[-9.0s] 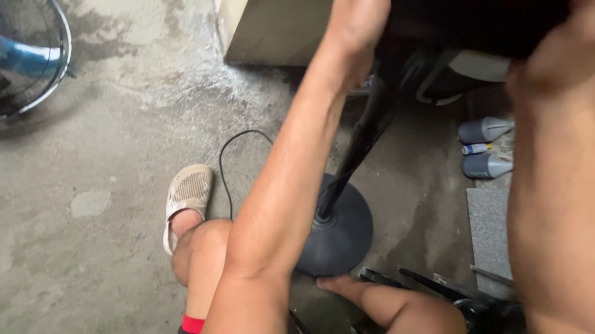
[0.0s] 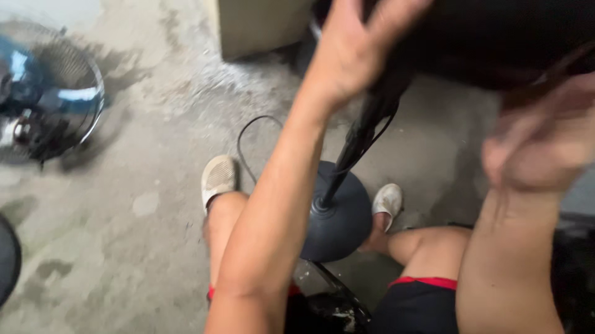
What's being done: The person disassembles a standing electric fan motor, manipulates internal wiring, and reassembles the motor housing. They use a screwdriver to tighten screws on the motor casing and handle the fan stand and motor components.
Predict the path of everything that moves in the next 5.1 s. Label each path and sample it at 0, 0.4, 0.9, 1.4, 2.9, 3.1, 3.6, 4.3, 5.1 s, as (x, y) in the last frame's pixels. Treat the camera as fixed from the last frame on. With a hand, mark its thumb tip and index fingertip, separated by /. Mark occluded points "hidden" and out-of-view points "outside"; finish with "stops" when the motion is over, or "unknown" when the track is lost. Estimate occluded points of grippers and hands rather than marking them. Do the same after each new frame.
black pedestal fan with bare motor head: (409, 65) outside (589, 195) (576, 191) (404, 109) (425, 108) (487, 103) (462, 126) (479, 106)
left hand: (443, 19)/outside (583, 184)/(550, 109) (554, 140)/(557, 119) (554, 126)/(557, 106) (396, 195)/(385, 137) (395, 192)/(394, 122) (491, 94)/(459, 25) (466, 96)/(423, 53) (528, 114)/(486, 27)
right hand: (581, 107)/(588, 61) outside outside (567, 225)/outside (501, 110)/(455, 85) (480, 120)/(441, 101) (510, 125)/(498, 105) (467, 160)/(476, 153) (553, 87)/(524, 78)

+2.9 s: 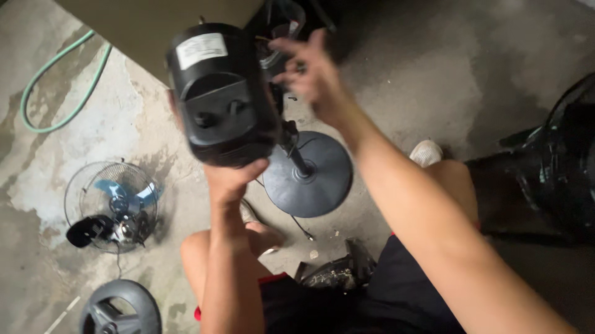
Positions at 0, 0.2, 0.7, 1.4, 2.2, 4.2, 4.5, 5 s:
black pedestal fan with bare motor head: (228, 100) (232, 92) (268, 56) (261, 87) (244, 70) (249, 78) (253, 75) (256, 92)
left hand: (268, 163)/(245, 123) (248, 164)/(235, 111) (216, 68)/(177, 40) (227, 72)/(193, 64) (209, 76)/(162, 42) (216, 90)/(171, 67) (222, 100)/(184, 74) (222, 115)/(193, 80)
right hand: (323, 36)/(279, 44) (303, 61)/(268, 68) (327, 47)/(315, 35) (292, 107)/(299, 96) outside (308, 9)/(295, 10) (316, 8)/(296, 11) (332, 34)/(305, 23)

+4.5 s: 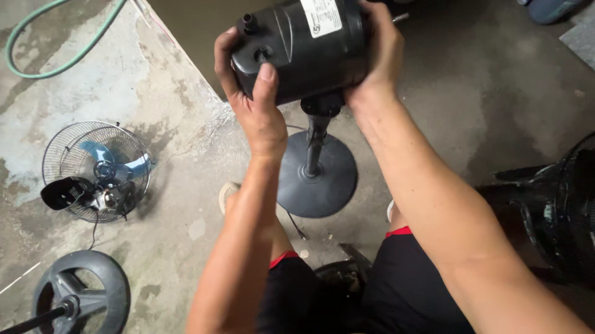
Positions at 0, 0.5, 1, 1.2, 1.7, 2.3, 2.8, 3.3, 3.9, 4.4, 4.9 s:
black pedestal fan with bare motor head: (302, 58) (300, 76) (307, 69) (305, 65) (297, 60) (293, 75) (297, 66) (265, 63) (308, 86) (298, 86) (288, 79)
left hand: (274, 75)/(237, 44) (269, 90)/(242, 52) (251, 142)/(234, 74) (287, 125)/(212, 61) (279, 117)/(219, 57) (269, 122)/(227, 59) (246, 101)/(241, 62) (207, 90)/(232, 57) (305, 143)/(268, 88) (300, 141)/(280, 100) (268, 123)/(245, 94)
right hand: (374, 5)/(351, 6) (383, 33)/(360, 18) outside/(352, 8) outside/(340, 4) outside (393, 34)/(353, 41) (333, 120)/(353, 107) (359, 131)/(361, 121) (319, 131)/(365, 89) (323, 145)/(332, 86) (293, 139)/(345, 98)

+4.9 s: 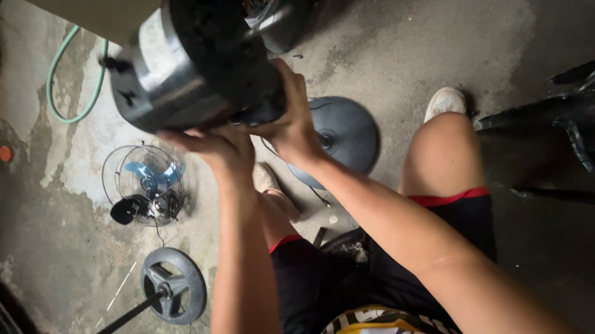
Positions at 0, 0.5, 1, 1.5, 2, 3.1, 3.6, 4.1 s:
black pedestal fan with bare motor head: (195, 72) (181, 98) (172, 87) (177, 68) (168, 80) (112, 94) (98, 105) (95, 115)
small black control knob: hidden hidden hidden (286, 66) (348, 36) (33, 60) (37, 60) (17, 125)
left hand: (189, 138)/(172, 103) (141, 164)/(177, 84) (165, 163)/(197, 108) (147, 177)/(129, 109) (124, 104)/(101, 56) (115, 109)/(53, 59) (117, 135)/(56, 53) (111, 141)/(50, 55)
right hand: (238, 131)/(272, 61) (234, 145)/(256, 81) (275, 124)/(266, 50) (278, 100)/(274, 11) (349, 42)/(343, 11) (32, 65)/(27, 45) (26, 65)/(22, 39) (25, 129)/outside

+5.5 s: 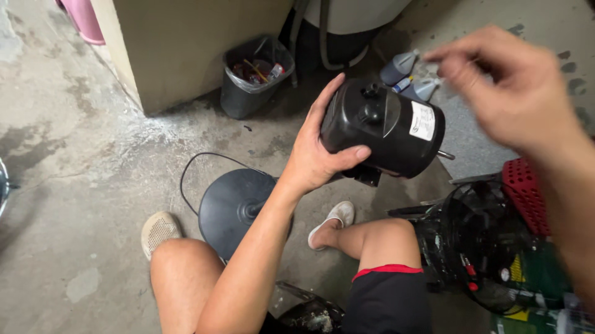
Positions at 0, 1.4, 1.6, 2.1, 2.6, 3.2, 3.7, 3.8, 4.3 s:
black pedestal fan with bare motor head: (383, 130) (378, 150) (372, 143) (211, 116) (348, 107) (369, 119) (327, 112) (334, 114) (383, 124)
small black control knob: (371, 112) (365, 130) (353, 131) (349, 98) (345, 65) (366, 82) (306, 84) (310, 99) hidden
left hand: (368, 155)/(340, 77) (379, 171)/(336, 90) (361, 182)/(314, 94) (253, 176)/(153, 211) (348, 151)/(319, 71) (376, 174)/(321, 93) (268, 107)/(281, 110) (280, 119)/(292, 112) (397, 180)/(357, 136)
right hand: (427, 82)/(418, 70) (380, 108)/(378, 92) (470, 95)/(461, 88) (380, 209)/(376, 205) (392, 240)/(388, 234) (393, 239)/(389, 233) (403, 186)/(387, 150) (411, 172)/(382, 138) (373, 94)/(353, 74)

